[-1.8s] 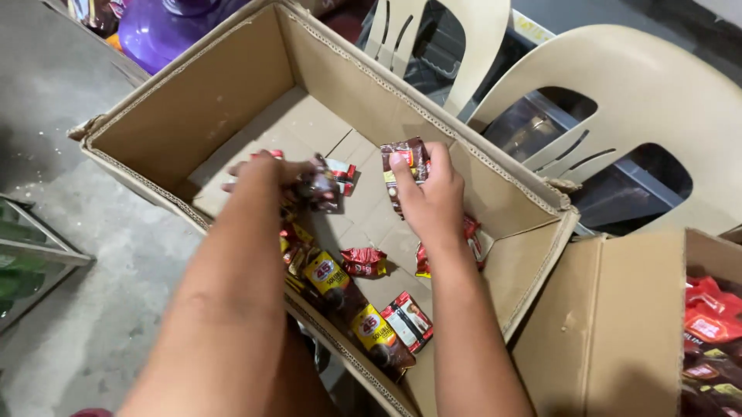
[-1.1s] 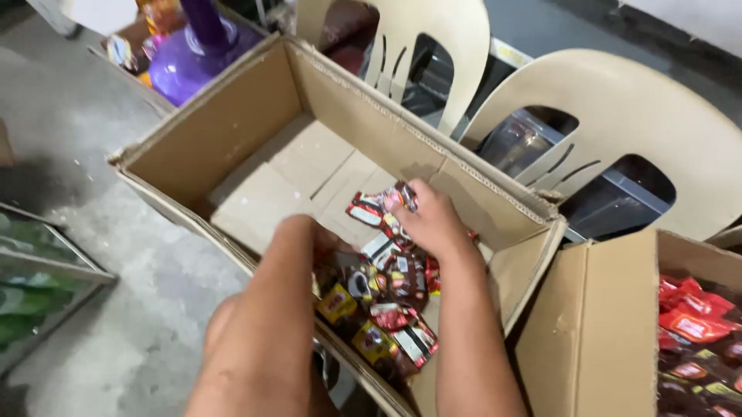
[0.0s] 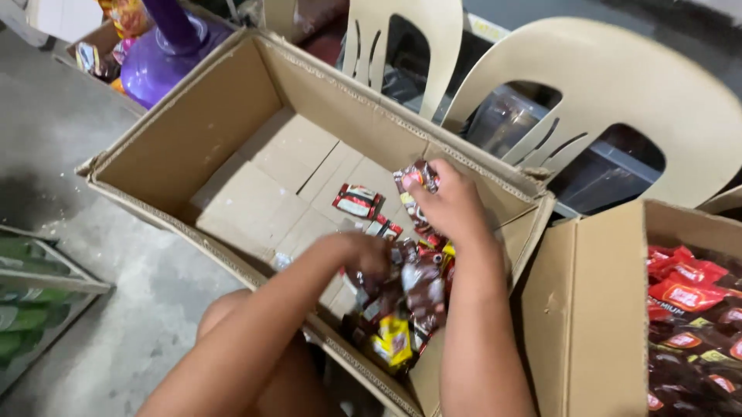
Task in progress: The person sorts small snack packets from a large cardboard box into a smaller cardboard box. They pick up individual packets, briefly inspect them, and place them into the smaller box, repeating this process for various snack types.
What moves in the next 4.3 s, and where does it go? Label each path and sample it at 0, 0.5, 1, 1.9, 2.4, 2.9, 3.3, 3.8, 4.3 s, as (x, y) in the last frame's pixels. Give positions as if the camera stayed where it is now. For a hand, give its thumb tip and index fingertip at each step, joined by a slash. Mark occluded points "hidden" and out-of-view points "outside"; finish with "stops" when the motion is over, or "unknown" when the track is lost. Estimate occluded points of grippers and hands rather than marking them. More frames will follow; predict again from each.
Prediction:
stack of brown coffee sachets: (415, 185) (394, 193) (454, 210) outside outside outside outside outside outside
left hand: (377, 291)/(376, 285) (393, 211)/(390, 189) (447, 216)/(448, 192) outside outside outside outside outside outside
right hand: (406, 182)/(423, 174) (399, 174)/(404, 180) (483, 184)/(482, 179) outside outside outside outside outside outside

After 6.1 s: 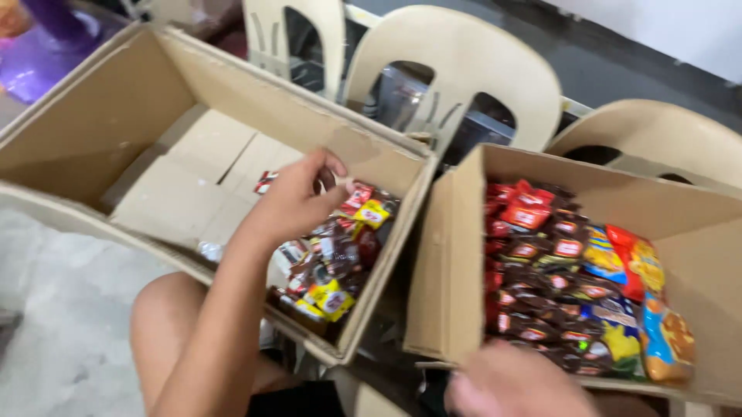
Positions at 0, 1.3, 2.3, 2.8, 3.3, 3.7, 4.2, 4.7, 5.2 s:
brown coffee sachet: hidden (346, 222) (658, 356) (583, 320) (578, 315) (578, 315) (578, 315) hidden hidden
left hand: (351, 190)/(342, 180) (318, 203)/(321, 207) (598, 303)/(646, 293) (614, 280)/(627, 274) (590, 268)/(587, 265) (580, 232)/(586, 220) (421, 140)/(435, 127) (324, 247)/(331, 238) (303, 234)/(304, 226)
right hand: (457, 374)/(448, 352) (383, 226)/(362, 220) (720, 390)/(700, 349) (628, 358)/(604, 324) (598, 345)/(587, 312) (632, 316)/(591, 283) (681, 321)/(675, 289) (342, 211)/(338, 203) (335, 255)/(345, 237)

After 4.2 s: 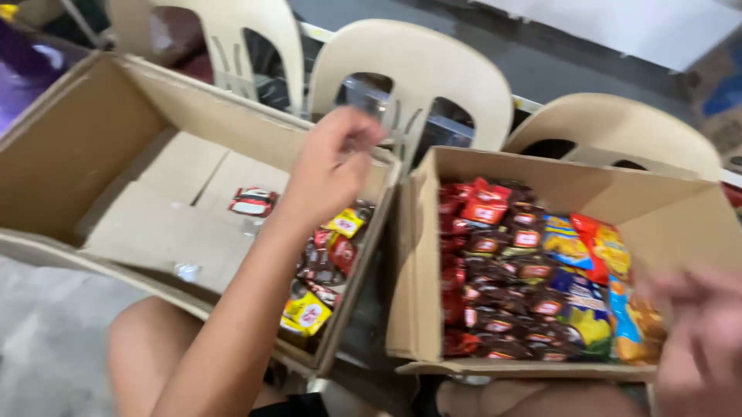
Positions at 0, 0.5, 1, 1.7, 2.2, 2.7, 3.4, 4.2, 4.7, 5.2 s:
small bunch of brown coffee sachets: hidden hidden hidden (293, 201) (295, 206) (291, 196) (314, 188) (319, 194) (286, 202) (287, 197)
left hand: (364, 156)/(375, 143) (297, 271)/(304, 261) (274, 261)/(276, 253) (275, 199)/(268, 201) (277, 195)/(276, 206) (259, 191)/(259, 199) (297, 209)/(292, 205) (292, 212)/(292, 199) (253, 188)/(254, 180) (251, 184)/(253, 183)
right hand: (626, 298)/(620, 267) (305, 234)/(301, 226) (310, 277)/(319, 258) (309, 220)/(320, 207) (281, 234)/(302, 187) (296, 217)/(299, 170) (345, 178)/(327, 178) (351, 171)/(346, 159) (315, 184)/(318, 189) (310, 196)/(313, 184)

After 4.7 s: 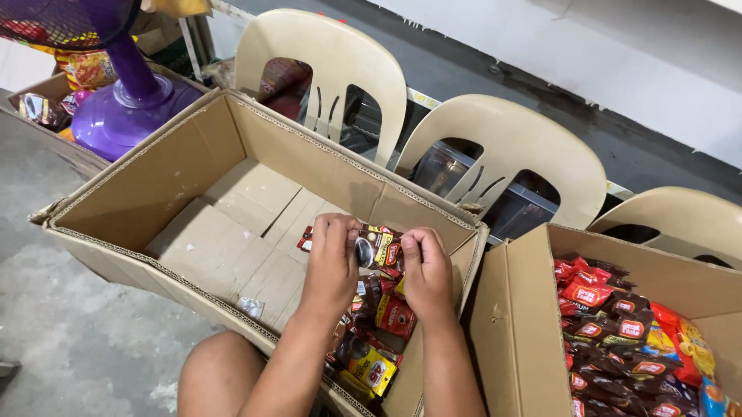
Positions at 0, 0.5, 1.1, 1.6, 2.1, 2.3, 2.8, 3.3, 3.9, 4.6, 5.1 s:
small bunch of brown coffee sachets: (378, 249) (378, 244) (393, 224) (390, 226) (384, 226) (389, 224) (397, 226) (418, 235) outside (636, 308) (632, 305)
left hand: (352, 232)/(355, 224) (347, 227)/(347, 226) (376, 249)/(367, 235) (365, 244)/(356, 236) (359, 246)/(362, 230) (363, 242)/(367, 229) (373, 249)/(371, 245) (384, 241)/(380, 229) outside (649, 303)/(647, 293) (635, 290)/(670, 291)
right hand: (407, 236)/(405, 240) (402, 247)/(403, 235) (411, 235)/(421, 221) (421, 240)/(427, 236) (403, 245)/(403, 228) (414, 241)/(410, 230) (429, 241)/(426, 231) (402, 250)/(443, 218) outside (642, 322)/(621, 301) (645, 324)/(632, 311)

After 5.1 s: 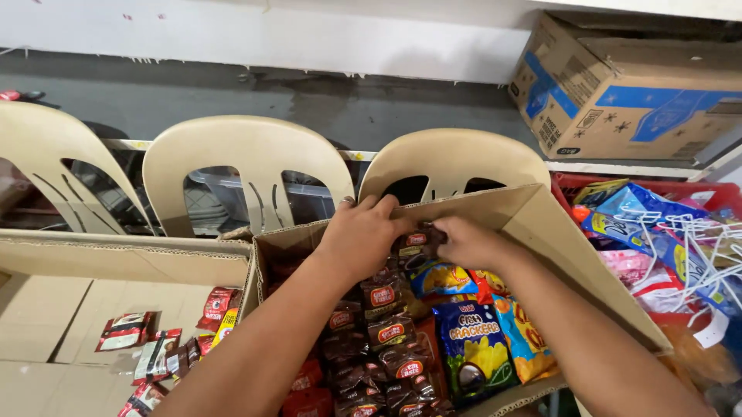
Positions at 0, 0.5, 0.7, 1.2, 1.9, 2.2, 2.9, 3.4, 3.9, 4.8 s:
brown Great Taste coffee sachets: hidden hidden hidden hidden hidden hidden hidden hidden (154, 336) (83, 333)
left hand: (385, 242)/(411, 227) (384, 240)/(399, 228) (383, 239)/(398, 227) (380, 242)/(399, 222) (347, 234)/(372, 200) (135, 281)/(150, 251) (145, 409)/(147, 397) (148, 404)/(146, 391) (129, 393)/(122, 336) (30, 346)/(43, 342)
right hand: (438, 252)/(428, 245) (440, 255)/(430, 246) (429, 256)/(422, 246) (428, 259)/(425, 244) (445, 246)/(444, 237) (468, 250)/(469, 227) (172, 377)/(164, 350) (183, 397)/(180, 348) (180, 314)/(181, 307) (100, 339)/(103, 310)

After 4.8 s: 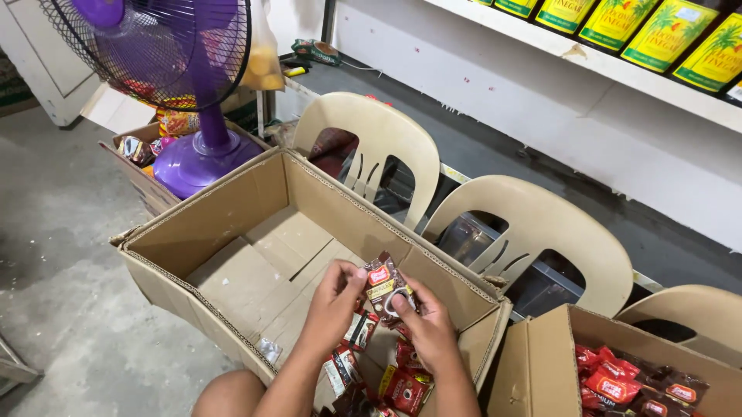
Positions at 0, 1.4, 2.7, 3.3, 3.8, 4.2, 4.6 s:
brown Great Taste coffee sachets: (385, 285) (366, 301) (378, 286) (382, 276) (385, 275) (393, 273) (533, 325)
left hand: (362, 274)/(362, 275) (343, 268)/(347, 280) (354, 288)/(356, 273) (363, 283)/(365, 276) (358, 281)/(361, 275) (364, 277)/(361, 259) (520, 336)/(512, 293)
right hand: (395, 297)/(394, 276) (386, 301)/(384, 291) (398, 302)/(394, 282) (399, 294)/(407, 282) (413, 297)/(412, 292) (400, 286)/(409, 273) (553, 352)/(583, 310)

